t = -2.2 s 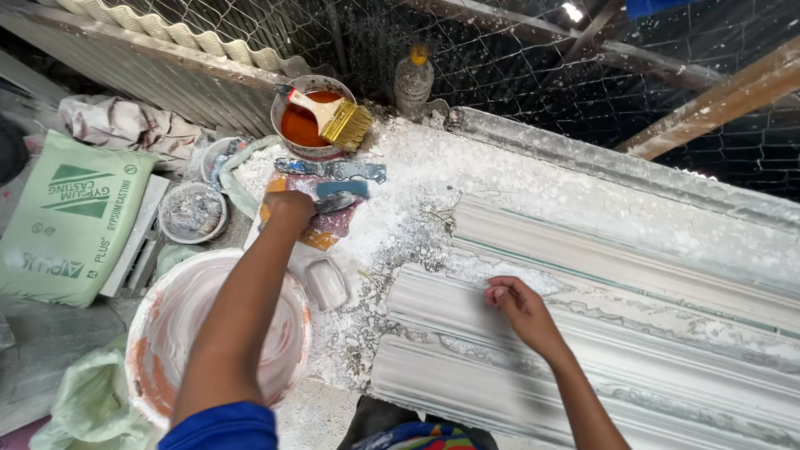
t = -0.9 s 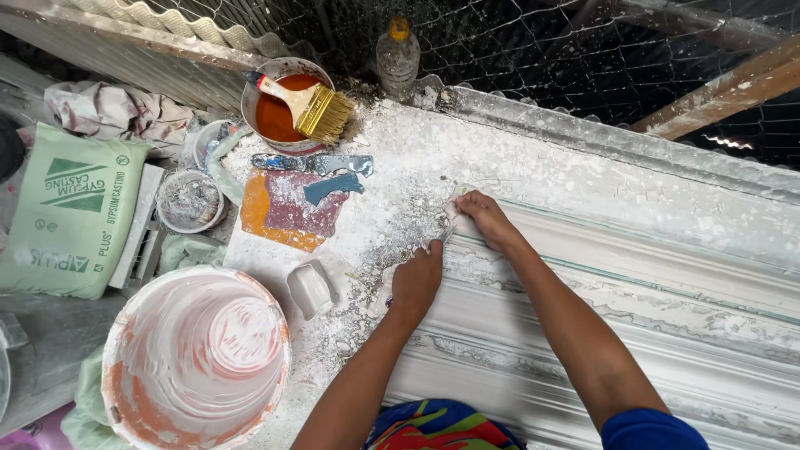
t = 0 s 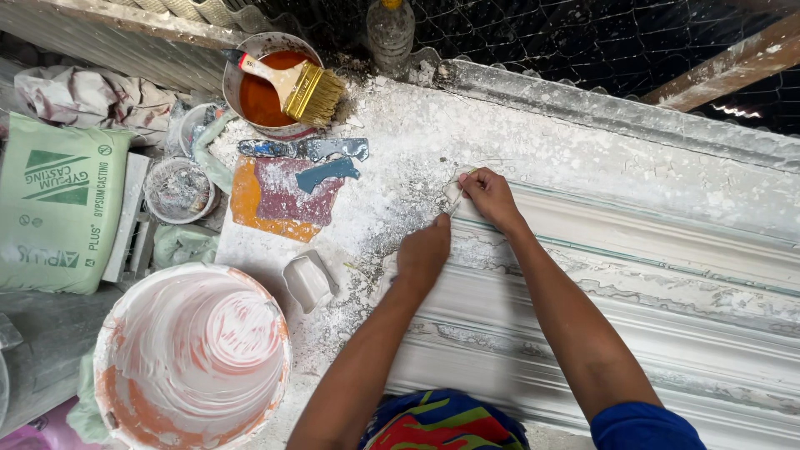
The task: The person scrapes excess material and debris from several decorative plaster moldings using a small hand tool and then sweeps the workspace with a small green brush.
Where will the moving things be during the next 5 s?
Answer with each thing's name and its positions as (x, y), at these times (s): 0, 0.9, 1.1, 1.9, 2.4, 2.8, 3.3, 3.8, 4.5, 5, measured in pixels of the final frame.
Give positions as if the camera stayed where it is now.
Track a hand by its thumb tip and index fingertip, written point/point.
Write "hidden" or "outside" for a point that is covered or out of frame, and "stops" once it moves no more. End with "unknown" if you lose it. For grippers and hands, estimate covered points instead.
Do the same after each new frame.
metal putty knife with purple handle: (441, 222) (442, 218) (444, 213) (447, 208) (443, 209) (444, 217) (450, 203) (449, 212) (445, 220) (450, 197)
left hand: (436, 250)/(439, 241) (434, 248)/(437, 243) (436, 246)/(440, 242) (443, 240)/(444, 232) (435, 228)/(434, 217) (432, 247)/(436, 237) (451, 234)/(450, 227) (438, 243)/(441, 235) (435, 249)/(437, 232) (441, 223)/(441, 220)
right hand: (461, 183)/(460, 193) (468, 195)/(477, 195) (471, 197)/(476, 183) (469, 194)/(469, 192) (463, 194)/(469, 189) (467, 193)/(471, 191) (465, 194)/(469, 192) stops

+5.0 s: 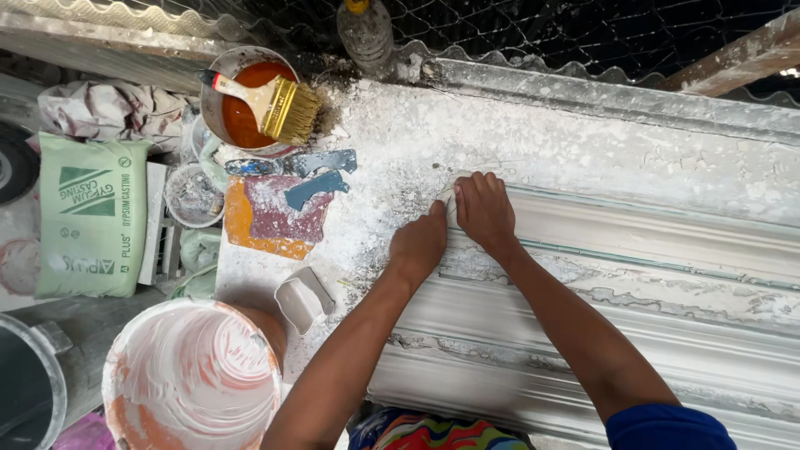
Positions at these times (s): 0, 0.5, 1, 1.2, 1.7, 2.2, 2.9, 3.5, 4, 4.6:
metal putty knife with purple handle: (444, 206) (436, 222) (427, 236) (436, 222) (449, 208) (437, 186) (450, 165) (592, 229) (516, 196) (528, 199)
left hand: (435, 235)/(436, 230) (423, 253)/(426, 233) (429, 223)/(426, 224) (434, 241)/(424, 226) (448, 223)/(445, 217) (432, 201)/(430, 187) (443, 187)/(444, 158) (561, 255)/(561, 228) (487, 212)/(486, 213) (502, 212)/(502, 211)
right hand: (456, 196)/(463, 196) (457, 201)/(462, 200) (464, 205)/(467, 212) (464, 213)/(469, 223) (465, 210)/(472, 223) (467, 208)/(472, 220) (517, 213)/(521, 188) (616, 251)/(598, 230) (538, 209)/(520, 196) (555, 217)/(536, 202)

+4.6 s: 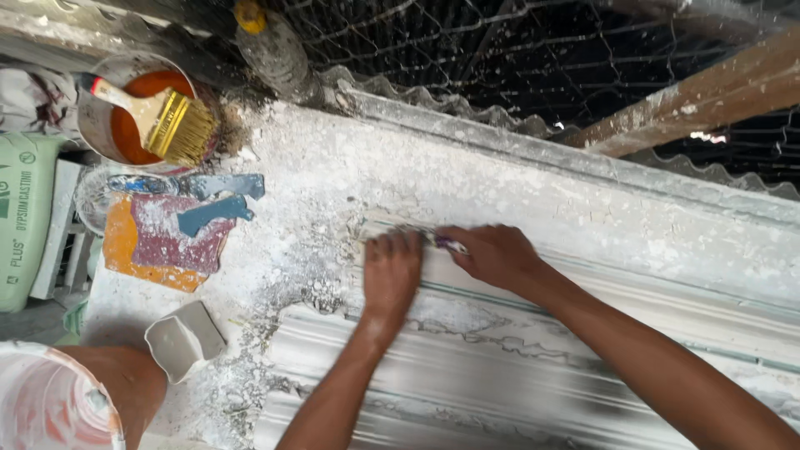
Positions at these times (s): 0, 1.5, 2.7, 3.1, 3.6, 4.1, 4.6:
metal putty knife with purple handle: (434, 239) (439, 242) outside outside outside outside outside
left hand: (407, 250)/(408, 249) (413, 251)/(455, 248) outside outside outside outside outside
right hand: (458, 259)/(442, 242) (707, 345)/(773, 360) outside outside outside outside outside

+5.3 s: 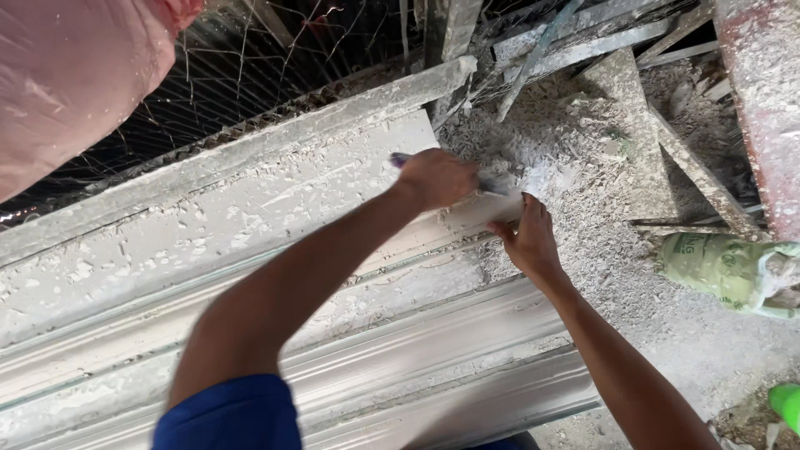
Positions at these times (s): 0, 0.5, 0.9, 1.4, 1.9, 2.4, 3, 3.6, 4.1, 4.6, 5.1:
metal putty knife with purple handle: (460, 176) (478, 166) (470, 300) (598, 278) (569, 249) (580, 223) (560, 212) (551, 211) (525, 212) (585, 211) (571, 227)
left hand: (457, 189)/(465, 192) (513, 176)/(506, 184) (467, 272)/(504, 285) (431, 205)/(421, 186) (432, 209)/(429, 188) (429, 210)/(426, 192) (432, 210)/(428, 192) (435, 208)/(430, 191) (435, 208)/(431, 193) (438, 209)/(433, 192) (444, 205)/(435, 185)
right hand: (485, 234)/(523, 203) (513, 233)/(561, 199) (478, 334)/(495, 280) (602, 310)/(603, 292) (568, 274)/(561, 256) (596, 257)/(586, 238) (572, 242)/(567, 227) (561, 240)/(556, 224) (522, 245)/(533, 225) (586, 233)/(574, 218) (581, 241)/(575, 234)

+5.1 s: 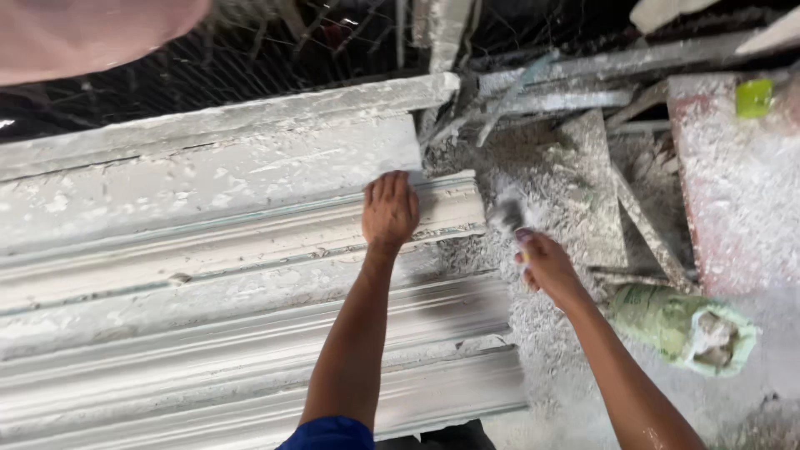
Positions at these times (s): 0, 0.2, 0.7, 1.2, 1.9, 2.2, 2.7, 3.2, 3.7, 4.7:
metal putty knife with purple handle: (519, 235) (503, 255) outside outside outside outside outside outside outside outside
left hand: (413, 197)/(408, 179) (404, 209)/(398, 183) outside outside outside outside outside outside outside outside
right hand: (525, 247)/(522, 243) (508, 265)/(507, 262) outside outside outside outside outside outside outside outside

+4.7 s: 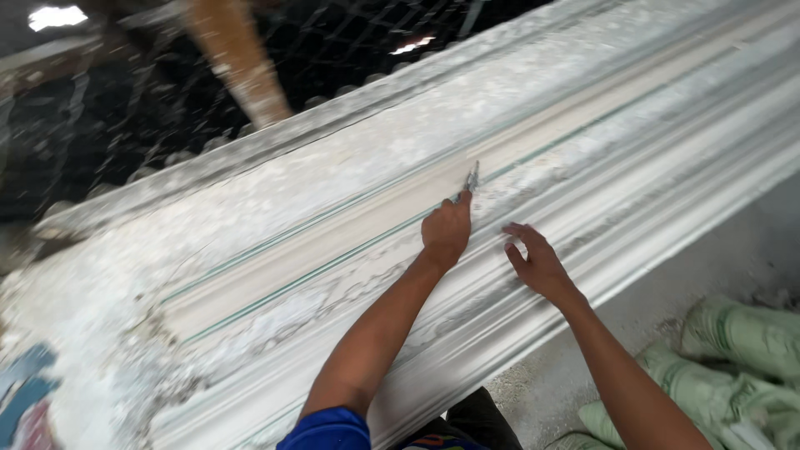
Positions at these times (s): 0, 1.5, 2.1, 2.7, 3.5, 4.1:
metal putty knife with purple handle: (466, 191) (788, 0) outside (771, 37) (738, 50) (780, 21)
left hand: (462, 222)/(465, 204) (786, 14)/(775, 14) outside (781, 58)/(776, 45) (748, 68)/(743, 62) (789, 38)/(786, 31)
right hand: (507, 252)/(504, 236) outside outside outside outside outside

